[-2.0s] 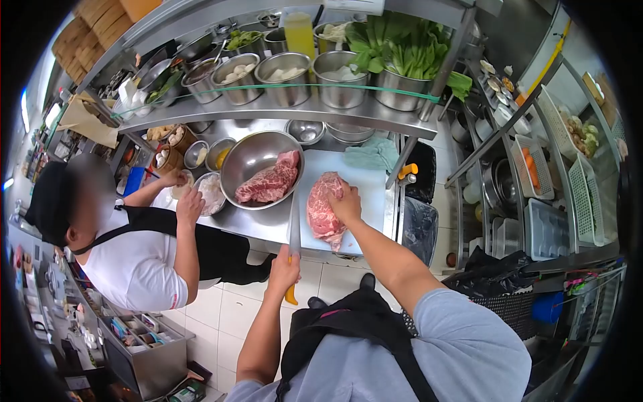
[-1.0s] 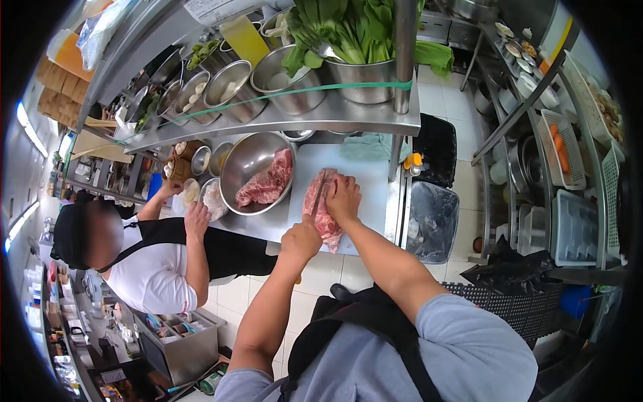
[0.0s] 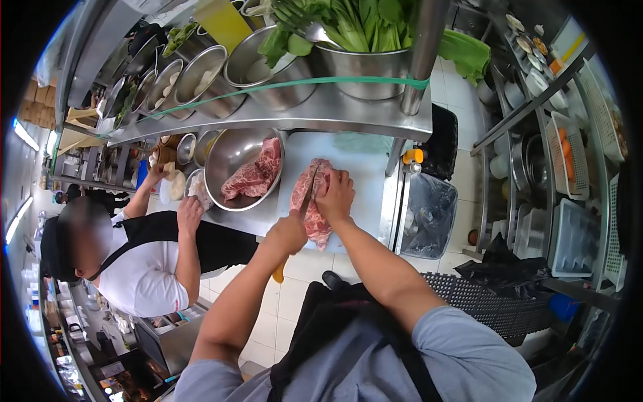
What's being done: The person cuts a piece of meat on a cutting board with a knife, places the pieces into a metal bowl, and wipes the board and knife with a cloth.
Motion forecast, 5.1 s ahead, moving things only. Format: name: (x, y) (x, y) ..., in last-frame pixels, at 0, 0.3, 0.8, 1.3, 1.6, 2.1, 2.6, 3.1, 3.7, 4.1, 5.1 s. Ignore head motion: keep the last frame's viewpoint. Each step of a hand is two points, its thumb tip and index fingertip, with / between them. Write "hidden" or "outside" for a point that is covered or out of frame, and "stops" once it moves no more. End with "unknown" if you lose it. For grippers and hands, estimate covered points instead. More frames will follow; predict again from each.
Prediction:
knife with yellow handle: (300, 214) (313, 192) (307, 218) (302, 232) (305, 230) (305, 243) (308, 226) (308, 239) (312, 232) (313, 232) (314, 243)
left hand: (299, 226)/(293, 219) (310, 203)/(305, 196) (302, 233)/(297, 225) (300, 248)/(296, 242) (304, 245)/(299, 240) (306, 257)/(300, 250) (308, 241)/(303, 235) (309, 252)/(304, 250) (310, 251)/(306, 243) (312, 249)/(308, 241) (314, 256)/(310, 252)

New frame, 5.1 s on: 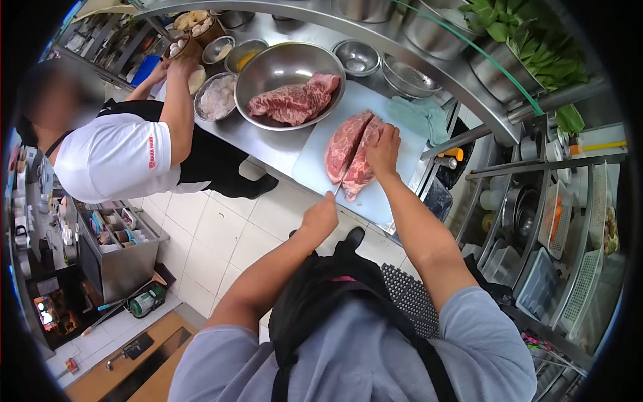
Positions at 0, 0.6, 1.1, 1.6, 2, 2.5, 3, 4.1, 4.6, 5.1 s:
knife with yellow handle: (335, 194) (293, 222) (329, 159) (355, 164) (360, 154) (343, 180) (349, 174) (350, 159) (368, 148) (356, 162)
large piece of raw meat: (354, 153) (355, 153) (358, 152) (357, 148) (356, 148) (355, 152) (358, 147) (357, 145) (358, 143) (346, 136)
left hand: (331, 207)/(326, 201) (286, 238)/(279, 234) (329, 172)/(320, 168) (350, 176)/(344, 169) (356, 164)/(350, 155) (339, 189)/(335, 180) (346, 185)/(342, 176) (343, 172)/(336, 165) (362, 161)/(358, 152) (349, 172)/(346, 165)
right hand: (375, 134)/(381, 127) (381, 135)/(387, 129) (377, 142)/(391, 127) (378, 142)/(391, 129) (379, 141)/(392, 128) (377, 143)/(389, 129) (376, 143)/(390, 129) (382, 150)/(397, 136) stops

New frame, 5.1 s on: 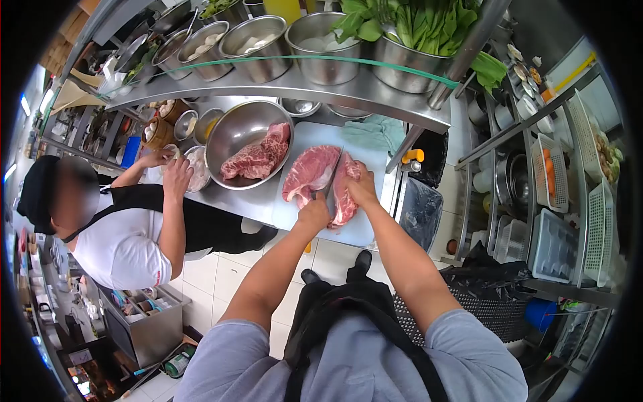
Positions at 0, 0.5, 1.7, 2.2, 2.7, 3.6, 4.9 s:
knife with yellow handle: (325, 196) (294, 257) (343, 199) stops
large piece of raw meat: (309, 173) (309, 173) (312, 173) (230, 139) (228, 141) (222, 143) hidden
cut slab of raw meat: (346, 191) (368, 199) (392, 223) (254, 143) (231, 134) (231, 134) hidden
large metal bowl: (249, 145) (249, 145) (249, 145) (249, 145) (249, 145) (249, 145) (256, 119)
small metal bowl: (300, 107) (300, 107) (300, 107) (300, 107) (298, 112) (300, 118) (315, 161)
left hand: (321, 207)/(317, 201) (289, 269)/(283, 265) (306, 183)/(295, 158) (226, 150)/(219, 131) (224, 153)/(221, 142) (232, 195)/(230, 194) (252, 144)/(240, 142)
right hand: (344, 180)/(356, 161) (379, 184)/(374, 174) (412, 211)/(398, 203) (256, 123)/(264, 114) (304, 117)/(307, 108) (301, 120)/(305, 112) (320, 191)/(320, 184)

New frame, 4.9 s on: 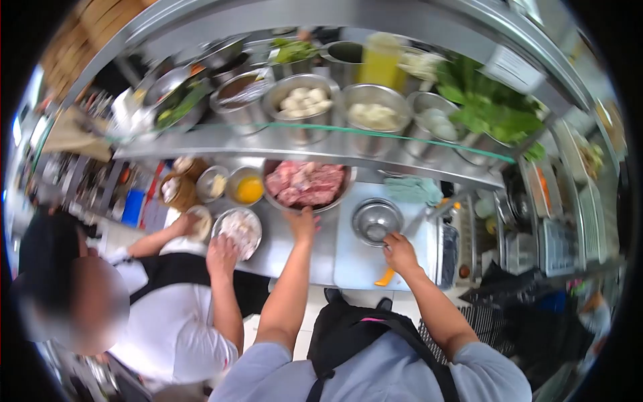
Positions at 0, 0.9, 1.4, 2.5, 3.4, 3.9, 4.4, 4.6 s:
knife with yellow handle: (402, 253) (402, 253) (409, 252) (346, 277) (361, 275) (378, 290) (376, 296) (427, 292)
small metal bowl: (377, 221) (380, 225) (380, 225) (414, 214) (391, 216) stops
light green cloth: (413, 190) (413, 190) (413, 190) (413, 190) (419, 180) (436, 253) (458, 263) (496, 277)
left hand: (309, 208)/(289, 205) (352, 279)/(350, 274) (399, 284)/(396, 263) (345, 304)/(337, 292) (353, 300)/(350, 285) (366, 316)/(365, 304) (375, 311)/(374, 317) (423, 305)/(415, 308)
right hand: (386, 249)/(385, 242) (436, 271)/(436, 259) (445, 274)/(444, 268) (424, 226)/(425, 222) (424, 183)/(430, 180) (448, 255)/(453, 242) (460, 264)/(456, 252) (498, 277)/(492, 267)

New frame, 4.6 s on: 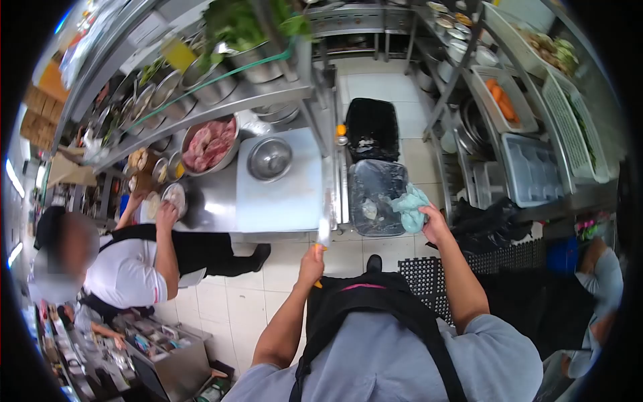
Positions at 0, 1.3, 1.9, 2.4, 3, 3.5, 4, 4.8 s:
knife with yellow handle: (323, 231) (268, 232) (263, 219) (288, 215) (267, 222) (274, 222) (281, 235) (284, 245)
light green cloth: (410, 207) (330, 167) (307, 193) (309, 181) (304, 191) (308, 184) (303, 194) (305, 206)
left hand: (319, 245)/(317, 250) (269, 249)/(264, 242) (299, 230)/(300, 221) (273, 239)/(272, 232) (270, 241)/(265, 227) (277, 235)/(273, 221) (280, 249)/(279, 233) (284, 261)/(283, 245)
right hand: (418, 209)/(411, 196) (333, 173)/(337, 162) (299, 207)/(309, 183) (303, 203)/(309, 182) (309, 198)/(315, 179) (315, 189)/(323, 178) (309, 197)/(322, 182) (314, 211)/(320, 197)

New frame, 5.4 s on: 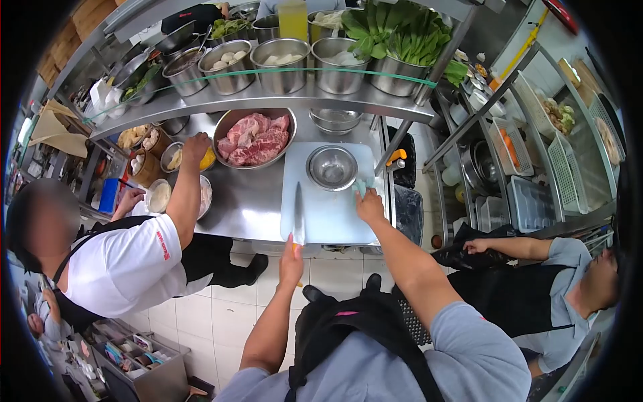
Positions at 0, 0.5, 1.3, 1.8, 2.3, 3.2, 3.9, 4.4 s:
knife with yellow handle: (299, 229) (322, 240) (319, 244) (330, 247) (269, 309) (246, 317) (366, 216) (340, 217)
light green cloth: (361, 188) (361, 199) (362, 208) (386, 235) (284, 201) (266, 247) (376, 226) (431, 201)
left hand: (298, 247)/(290, 233) (312, 257)/(307, 241) (322, 264)/(318, 248) (319, 275)/(324, 257) (271, 336)/(272, 321) (261, 341)/(248, 326) (344, 242)/(359, 229) (322, 234)/(335, 225)
right hand: (356, 194)/(365, 189) (356, 193)/(365, 191) (365, 217)/(373, 207) (381, 234)/(378, 230) (274, 211)/(281, 197) (282, 259)/(273, 252) (382, 219)/(373, 215) (434, 190)/(431, 192)

